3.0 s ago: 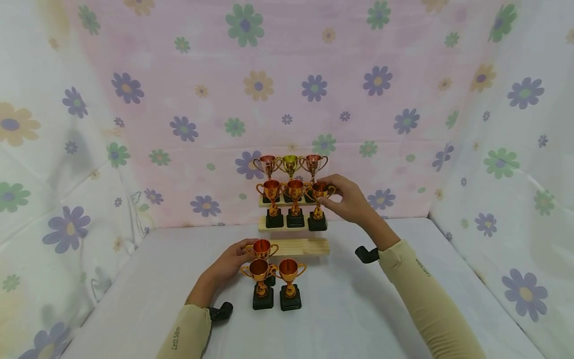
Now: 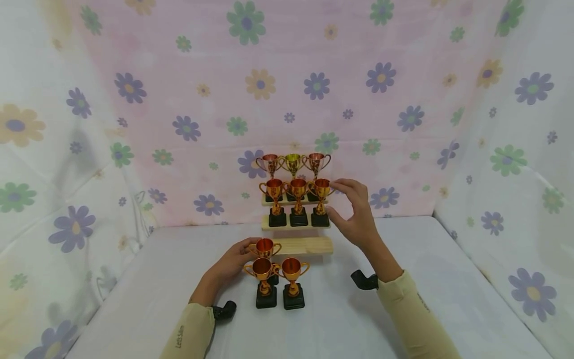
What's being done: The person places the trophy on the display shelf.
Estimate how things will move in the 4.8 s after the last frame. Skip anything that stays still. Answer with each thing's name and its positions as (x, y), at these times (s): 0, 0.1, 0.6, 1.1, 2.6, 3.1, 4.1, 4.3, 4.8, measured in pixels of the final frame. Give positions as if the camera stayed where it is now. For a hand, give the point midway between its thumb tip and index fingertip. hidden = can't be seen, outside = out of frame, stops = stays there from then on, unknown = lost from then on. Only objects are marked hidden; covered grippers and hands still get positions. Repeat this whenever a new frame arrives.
small bronze trophy with black base: (292, 283) (292, 283) (292, 283) (292, 283) (292, 284) (295, 281) (302, 254) (302, 248) (298, 234)
right hand: (322, 197) (319, 200) (300, 218) (290, 244) (280, 273) (282, 268) (290, 240) (292, 233) (291, 220)

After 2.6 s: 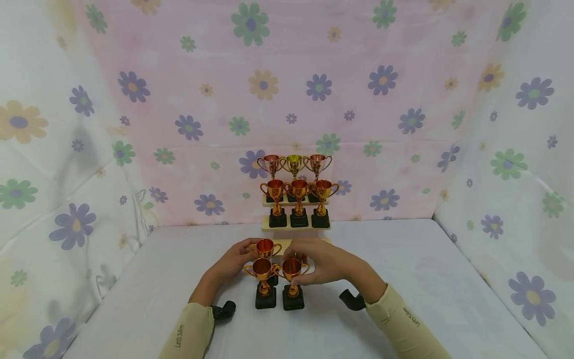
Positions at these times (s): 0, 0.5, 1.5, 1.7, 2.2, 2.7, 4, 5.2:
small bronze trophy with black base: (292, 284) (295, 282) (302, 254) (303, 248) (298, 235) (291, 229) (275, 228) (274, 228)
right hand: (281, 273) (283, 269) (291, 240) (293, 234) (292, 220) (286, 213) (267, 212) (270, 215)

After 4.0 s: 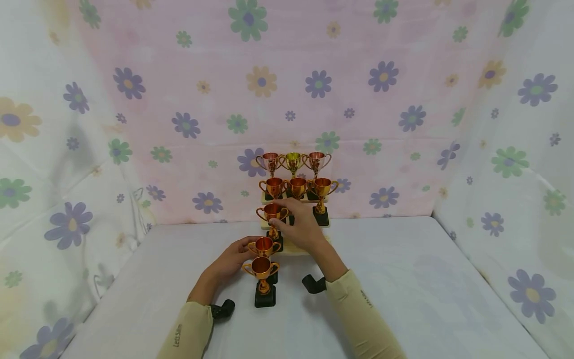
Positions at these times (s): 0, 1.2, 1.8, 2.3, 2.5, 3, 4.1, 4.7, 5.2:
small bronze trophy with red-tinted cup: (265, 254) (265, 254) (265, 254) (265, 254) (265, 254) (265, 254) (267, 255) (274, 258) (282, 255)
right hand: (266, 211) (269, 213) (279, 213) (278, 219) (272, 231) (263, 245) (259, 247) (264, 245) (272, 241)

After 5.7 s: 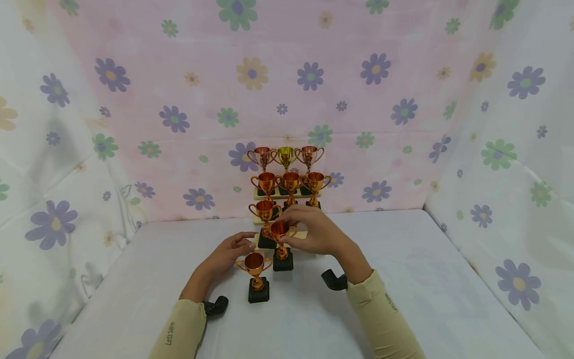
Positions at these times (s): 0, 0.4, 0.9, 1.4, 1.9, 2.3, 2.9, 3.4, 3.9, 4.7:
small bronze trophy with red-tinted cup: (282, 245) (290, 237) (293, 227) (291, 222) (290, 221) (290, 221) stops
right hand: (273, 232) (279, 223) (285, 213) (285, 207) (283, 206) (284, 205) (284, 206) (283, 205) (276, 209) (251, 237)

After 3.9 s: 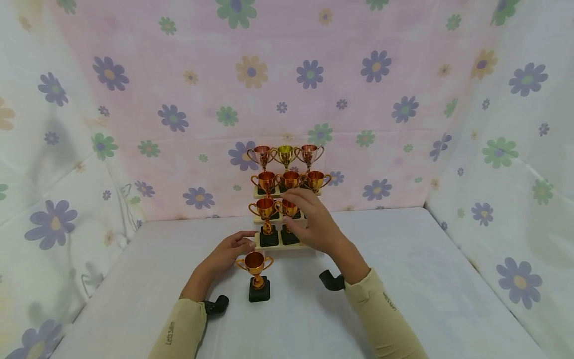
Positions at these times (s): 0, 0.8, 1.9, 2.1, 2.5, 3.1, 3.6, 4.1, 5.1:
small bronze trophy with black base: (257, 276) (257, 276) (258, 277) (258, 277) (263, 275) (279, 263) (292, 250) (306, 239) (319, 223)
right hand: (276, 208) (251, 237) (243, 266) (244, 267) (250, 262) (267, 248) (279, 237) (295, 226) (310, 209)

